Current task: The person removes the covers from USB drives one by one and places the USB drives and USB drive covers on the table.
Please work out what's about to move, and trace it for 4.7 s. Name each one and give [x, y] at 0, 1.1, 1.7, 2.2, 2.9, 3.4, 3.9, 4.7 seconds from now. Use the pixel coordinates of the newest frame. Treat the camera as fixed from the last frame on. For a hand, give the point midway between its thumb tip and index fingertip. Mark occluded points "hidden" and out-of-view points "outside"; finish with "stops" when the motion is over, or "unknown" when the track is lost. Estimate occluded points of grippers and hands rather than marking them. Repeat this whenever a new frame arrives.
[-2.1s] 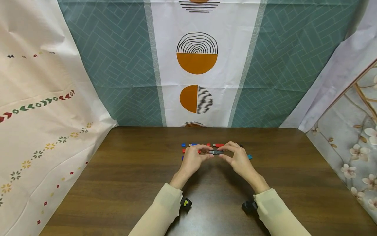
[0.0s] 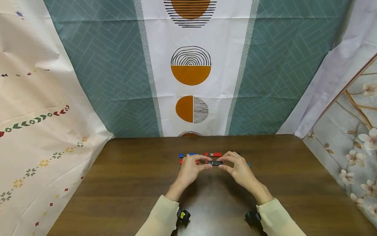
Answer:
black USB drive: [218, 163] [223, 157] [224, 155] [221, 156] [219, 158] stops
black USB drive cover: [210, 163] [207, 155] [208, 154] [207, 156] [208, 158] [208, 159] [208, 159] hidden
left hand: [211, 164] [207, 156] [209, 154] [208, 158] [209, 159] [208, 160] [208, 160] [210, 156]
right hand: [216, 166] [223, 158] [224, 156] [220, 157] [219, 159] [218, 160] [218, 160] [226, 152]

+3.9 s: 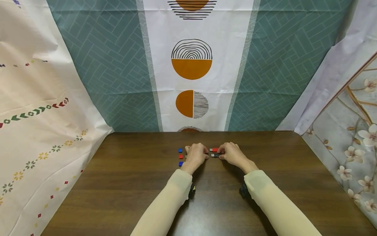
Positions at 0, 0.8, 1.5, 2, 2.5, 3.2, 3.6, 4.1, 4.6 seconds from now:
black USB drive: hidden hidden [233, 151] [235, 151] [235, 150] [235, 151] [234, 149] [229, 149] [218, 151]
black USB drive cover: hidden hidden [228, 153] [229, 153] [229, 152] [229, 151] [227, 149] [222, 149] [211, 151]
left hand: [208, 155] [210, 151] [218, 151] [223, 150] [225, 150] [228, 150] [228, 149] [220, 148] [209, 150]
right hand: [217, 156] [225, 147] [233, 148] [236, 149] [234, 151] [234, 152] [233, 151] [228, 150] [216, 152]

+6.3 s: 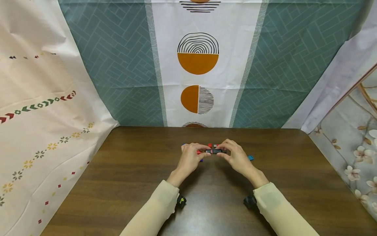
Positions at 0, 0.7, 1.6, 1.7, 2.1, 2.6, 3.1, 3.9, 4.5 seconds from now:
right hand: [215, 153] [218, 152] [222, 152] [222, 152] [223, 152] [224, 153] [223, 156] stops

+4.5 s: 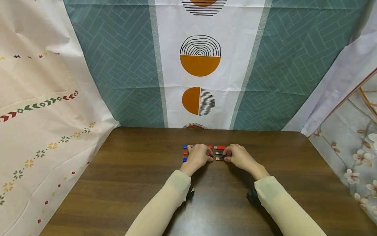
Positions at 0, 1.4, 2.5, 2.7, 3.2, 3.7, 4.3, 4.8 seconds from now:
teal USB drive: [250, 161] [250, 161] [248, 161] [248, 161] [248, 160] [245, 157] [237, 155] [227, 154]
teal USB drive cover: hidden [242, 162] [242, 162] [243, 162] [242, 161] [239, 156] [231, 154] [220, 153]
left hand: [212, 157] [223, 156] [235, 157] [236, 158] [236, 159] [235, 156] [227, 153] [218, 153]
right hand: [223, 158] [241, 155] [248, 159] [248, 160] [247, 162] [244, 158] [237, 156] [228, 156]

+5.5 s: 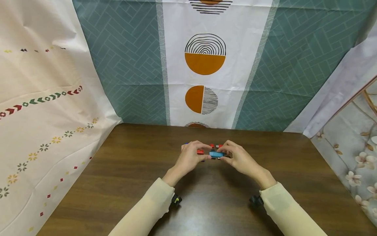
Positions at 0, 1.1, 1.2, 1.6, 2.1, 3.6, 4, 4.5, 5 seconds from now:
teal USB drive: [219, 155] [211, 155] [211, 155] [211, 156] [213, 156] [227, 159] [228, 160] [229, 162] [228, 164]
teal USB drive cover: [211, 154] [204, 154] [204, 154] [204, 156] [206, 156] [212, 156] [213, 158] [216, 161] [215, 163]
left hand: [210, 154] [205, 157] [205, 157] [205, 157] [206, 157] [212, 157] [214, 160] [216, 163] [216, 165]
right hand: [217, 157] [210, 157] [210, 158] [210, 159] [213, 159] [227, 160] [228, 162] stops

